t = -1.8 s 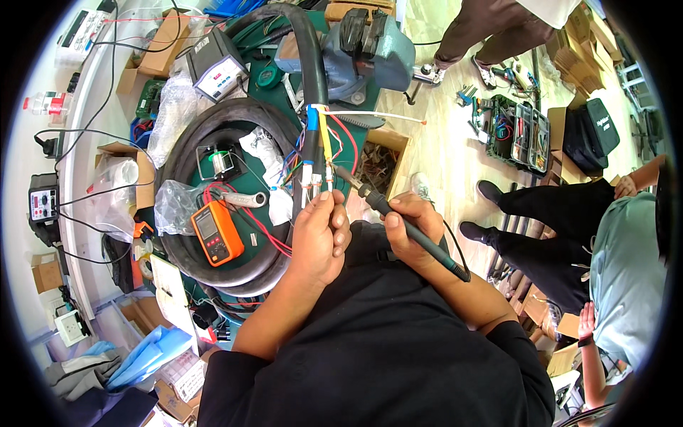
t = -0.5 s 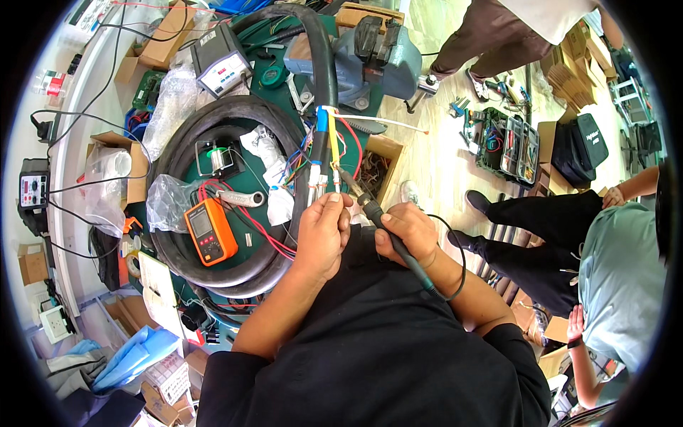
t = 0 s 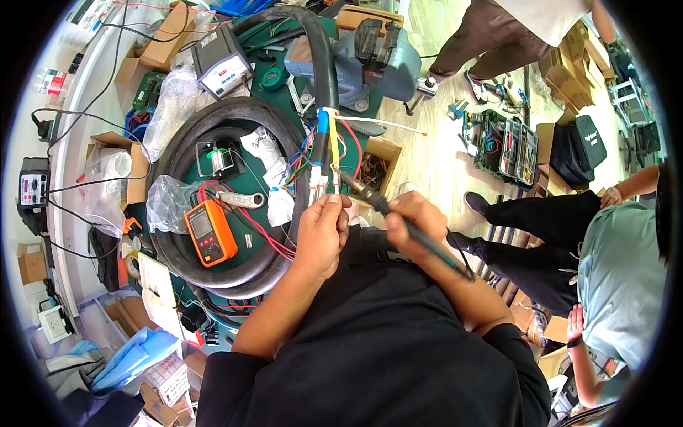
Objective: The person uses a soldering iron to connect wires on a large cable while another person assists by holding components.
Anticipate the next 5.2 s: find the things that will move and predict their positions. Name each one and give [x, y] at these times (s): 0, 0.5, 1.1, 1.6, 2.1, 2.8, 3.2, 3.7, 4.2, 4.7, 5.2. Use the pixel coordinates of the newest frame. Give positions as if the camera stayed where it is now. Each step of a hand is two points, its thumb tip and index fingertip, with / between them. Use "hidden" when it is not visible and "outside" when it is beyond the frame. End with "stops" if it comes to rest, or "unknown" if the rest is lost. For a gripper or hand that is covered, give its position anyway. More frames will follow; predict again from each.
soldering iron with dark handle: [406, 224] [425, 191] [417, 164] [380, 100] [376, 101] [379, 109] [374, 108] [365, 105] stops
left hand: [335, 195]/[347, 205] [334, 196]/[345, 204] [335, 197]/[346, 206] [335, 197]/[349, 207] [331, 196]/[344, 213] [337, 207]/[335, 201] [334, 209]/[324, 197] [348, 198]/[343, 198] stops
right hand: [391, 213]/[398, 204] [409, 186]/[408, 180] [395, 163]/[399, 160] [356, 113]/[370, 117] [356, 106]/[371, 113] [359, 110]/[375, 118] [356, 110]/[371, 116] [347, 108]/[362, 113] stops

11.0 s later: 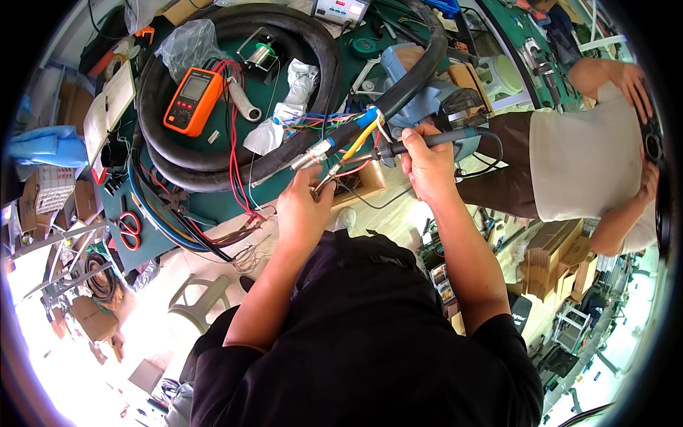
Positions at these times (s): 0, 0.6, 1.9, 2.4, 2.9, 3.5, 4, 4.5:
soldering iron with dark handle: [415, 144] [415, 140] [420, 135] [421, 134] [420, 135] [424, 136] [422, 142] [447, 161]
thin solder wire: [326, 178] [326, 177] hidden hidden hidden hidden hidden [304, 192]
left hand: [329, 185]/[318, 174] [326, 184]/[319, 184] [328, 184]/[338, 184] [328, 184]/[337, 184] [327, 183]/[336, 185] [326, 182]/[336, 185] [326, 182]/[336, 185] [297, 189]/[301, 194]
right hand: [404, 130]/[407, 145] [404, 127]/[407, 141] [410, 123]/[414, 137] [410, 122]/[415, 136] [410, 121]/[414, 136] [417, 122]/[420, 135] [416, 126]/[421, 140] [451, 145]/[446, 159]

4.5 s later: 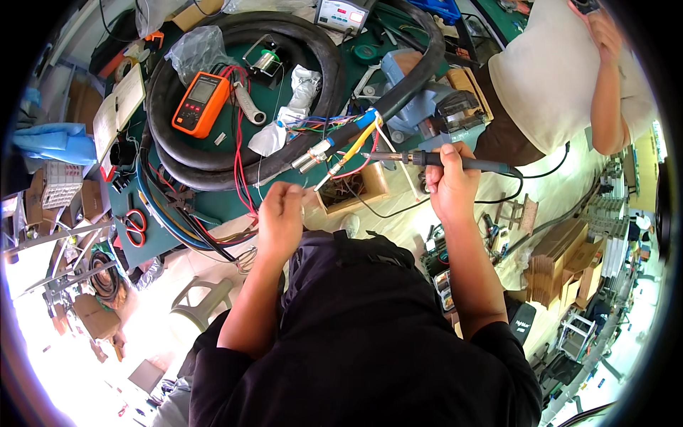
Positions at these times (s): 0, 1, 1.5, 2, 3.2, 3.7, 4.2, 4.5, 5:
soldering iron with dark handle: [443, 160] [435, 180] [424, 176] [420, 173] [390, 221] [389, 224] [387, 223] [389, 222] [400, 217]
thin solder wire: [305, 191] [318, 177] [325, 172] [326, 171] [327, 171] stops
left hand: [298, 188]/[302, 194] [311, 179]/[305, 178] [320, 176]/[311, 179] [319, 175]/[311, 179] [319, 174]/[311, 179] [324, 174]/[315, 180] stops
right hand: [446, 144]/[442, 158] [434, 165]/[429, 177] [421, 161]/[416, 174] [415, 159]/[413, 172] [376, 209]/[381, 198] [375, 214]/[377, 203] [376, 214]/[378, 203] [377, 212]/[379, 202] [381, 202]/[386, 195]

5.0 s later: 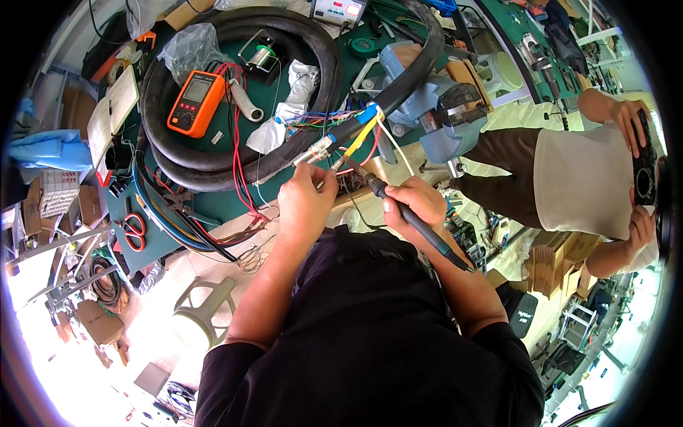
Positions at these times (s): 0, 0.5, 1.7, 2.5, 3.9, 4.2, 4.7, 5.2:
soldering iron with dark handle: [406, 212] [410, 202] [410, 211] [411, 206] [404, 215] [404, 212] [431, 195] [406, 184]
thin solder wire: [333, 169] [334, 167] [337, 169] [335, 165] [337, 165] [337, 164] [338, 170] [368, 183]
left hand: [329, 174]/[320, 177] [332, 174]/[320, 177] [334, 176]/[325, 181] [326, 169]/[320, 175] [332, 170]/[323, 176] [332, 168]/[322, 175] [329, 173]/[317, 176] [363, 190]/[352, 194]
right hand: [386, 198]/[391, 191] [390, 195]/[396, 186] [394, 200]/[396, 193] [394, 196]/[396, 188] [391, 205]/[391, 196] [389, 203]/[391, 194] [406, 195]/[416, 168] [381, 182]/[375, 173]

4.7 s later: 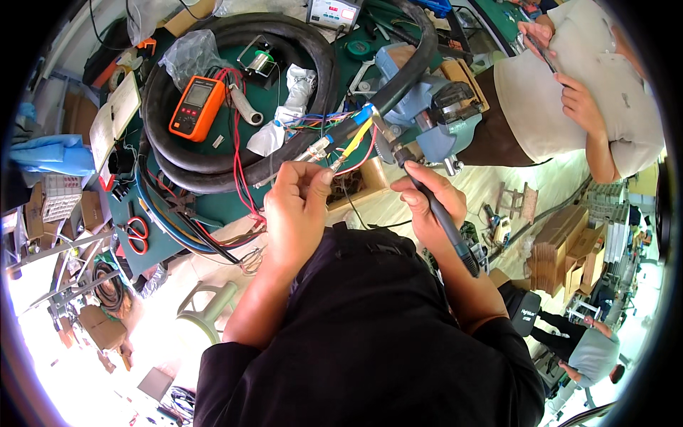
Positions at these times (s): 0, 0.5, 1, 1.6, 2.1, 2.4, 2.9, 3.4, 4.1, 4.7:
soldering iron with dark handle: [425, 190] [398, 178] [487, 184] [414, 216] [397, 215] [395, 215] [396, 216] [391, 216] [396, 212] [396, 211]
thin solder wire: [335, 169] [362, 178] [299, 186] [308, 177] [318, 176] [321, 176] [320, 176] [322, 174] stops
left hand: [326, 171]/[315, 175] [357, 185]/[348, 190] [294, 183]/[287, 183] [301, 179]/[299, 177] [309, 182]/[306, 179] [311, 181]/[307, 178] stops
right hand: [401, 190]/[409, 164] [374, 177]/[368, 169] [484, 171]/[465, 152] [399, 203]/[405, 196] [380, 203]/[386, 197] [378, 204]/[384, 197] [380, 204]/[386, 197] [375, 204]/[383, 195] [380, 201]/[385, 195] [380, 199]/[386, 193]

